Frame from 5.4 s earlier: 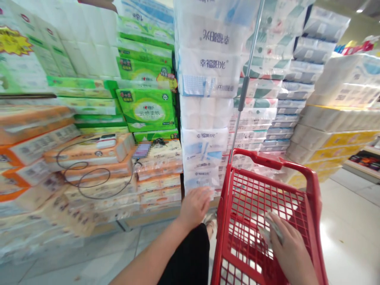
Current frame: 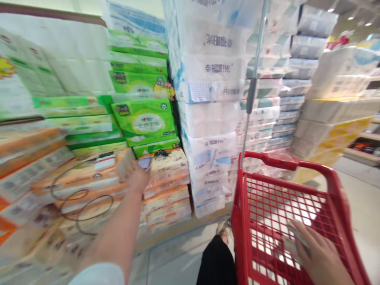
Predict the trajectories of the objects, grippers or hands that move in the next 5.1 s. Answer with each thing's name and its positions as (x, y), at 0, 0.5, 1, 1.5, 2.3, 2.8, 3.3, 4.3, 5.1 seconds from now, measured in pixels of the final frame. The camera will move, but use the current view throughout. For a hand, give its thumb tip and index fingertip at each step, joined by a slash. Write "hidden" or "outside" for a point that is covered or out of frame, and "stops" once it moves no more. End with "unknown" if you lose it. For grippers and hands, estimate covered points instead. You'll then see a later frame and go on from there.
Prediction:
red plastic shopping cart: (288, 241) (291, 250) (287, 243) (285, 241) (286, 238) (288, 238) (286, 239) (289, 239) (289, 241)
crumpled white wipe: (295, 240) (298, 232) (310, 229) (298, 225) (299, 221) (314, 216) (294, 217) (307, 228) (291, 225)
left hand: (150, 166)/(134, 161) (286, 245)/(287, 242) (287, 245)/(284, 241) (282, 243)/(281, 240) (280, 239)/(283, 242) (282, 238)/(284, 242) (279, 238)/(282, 243) (280, 241)/(285, 244) (277, 243)/(283, 248)
right hand: (292, 239)/(286, 225) (307, 238)/(295, 218) (309, 235)/(302, 215) (307, 245)/(290, 218) (301, 241)/(288, 214) (315, 240)/(296, 217) (313, 245)/(293, 213) (318, 247)/(297, 222) (307, 246)/(289, 223)

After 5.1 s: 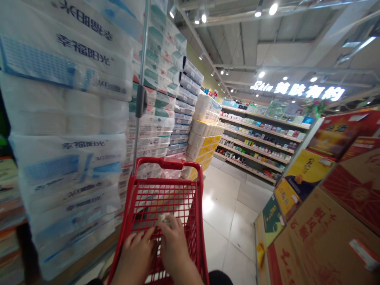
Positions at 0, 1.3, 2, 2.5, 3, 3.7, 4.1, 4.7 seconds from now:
red plastic shopping cart: (163, 235) (163, 243) (170, 237) (180, 225) (183, 223) (181, 226) stops
crumpled white wipe: (164, 219) (169, 217) (176, 210) (192, 205) (192, 203) (185, 206) (184, 207) (184, 209)
left hand: (151, 245)/(158, 245) (159, 239)/(160, 243) (169, 225)/(168, 228) (178, 212)/(176, 215) (181, 209)/(181, 213) stops
right hand: (173, 231)/(162, 218) (178, 226)/(169, 212) (181, 216)/(175, 207) (192, 215)/(187, 203) (195, 211)/(189, 200) (187, 216)/(183, 201) (190, 217)/(184, 202) (189, 218)/(182, 207)

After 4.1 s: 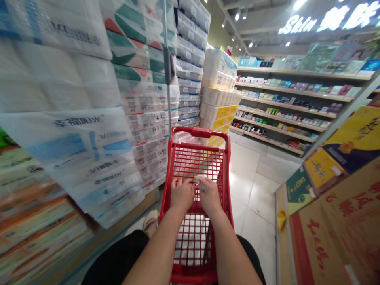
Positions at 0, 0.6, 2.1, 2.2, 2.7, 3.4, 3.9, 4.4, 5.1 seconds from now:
red plastic shopping cart: (197, 198) (197, 199) (196, 198) (196, 198) (197, 198) (195, 198) (196, 203) (193, 214) (190, 218)
crumpled white wipe: (198, 181) (199, 183) (202, 181) (198, 183) (202, 187) (198, 184) (189, 211) (192, 209) (198, 212)
left hand: (193, 185)/(195, 186) (195, 184)/(196, 187) (194, 184)/(194, 187) (193, 184)/(194, 187) (193, 184)/(194, 187) (192, 183)/(193, 186) (192, 189)/(192, 192) (186, 195)/(189, 194) (182, 196)/(186, 194)
right hand: (206, 190)/(198, 177) (204, 191)/(196, 181) (205, 189)/(198, 180) (205, 189)/(197, 179) (203, 189)/(199, 187) (203, 189)/(197, 182) (199, 216)/(188, 212) (193, 226)/(182, 216) (197, 230)/(185, 217)

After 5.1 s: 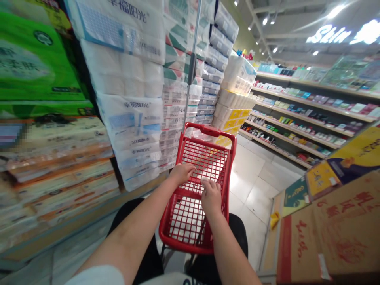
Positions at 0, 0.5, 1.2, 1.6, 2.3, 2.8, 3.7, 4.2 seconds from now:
crumpled white wipe: (205, 182) (204, 190) (206, 177) (205, 172) (208, 171) (196, 174) (205, 173) (214, 172)
left hand: (194, 170)/(196, 170) (194, 172)/(196, 172) (193, 173)/(195, 173) (193, 173)/(196, 172) (189, 167)/(191, 166) stops
right hand: (203, 194)/(196, 184) (212, 198)/(204, 188) (210, 185)/(204, 176) (205, 182)/(201, 170) (208, 179)/(206, 169) (197, 182)/(190, 176) (211, 180)/(204, 172) (212, 172)/(212, 170)

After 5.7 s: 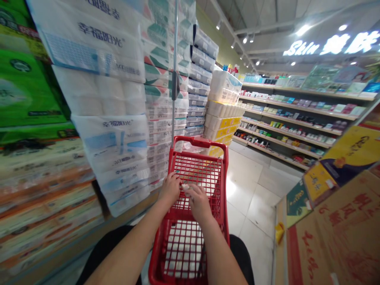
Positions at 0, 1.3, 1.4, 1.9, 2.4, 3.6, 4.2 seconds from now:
red plastic shopping cart: (193, 207) (195, 209) (195, 210) (196, 209) (198, 205) (201, 198) (192, 197)
crumpled white wipe: (186, 189) (199, 187) (203, 187) (206, 185) (204, 190) (209, 190) (192, 182)
right hand: (198, 195)/(188, 188) (202, 194)/(199, 182) (205, 193)/(203, 181) (208, 193)/(202, 183) (206, 195)/(203, 185) (209, 192)/(206, 181) (197, 187)/(194, 178)

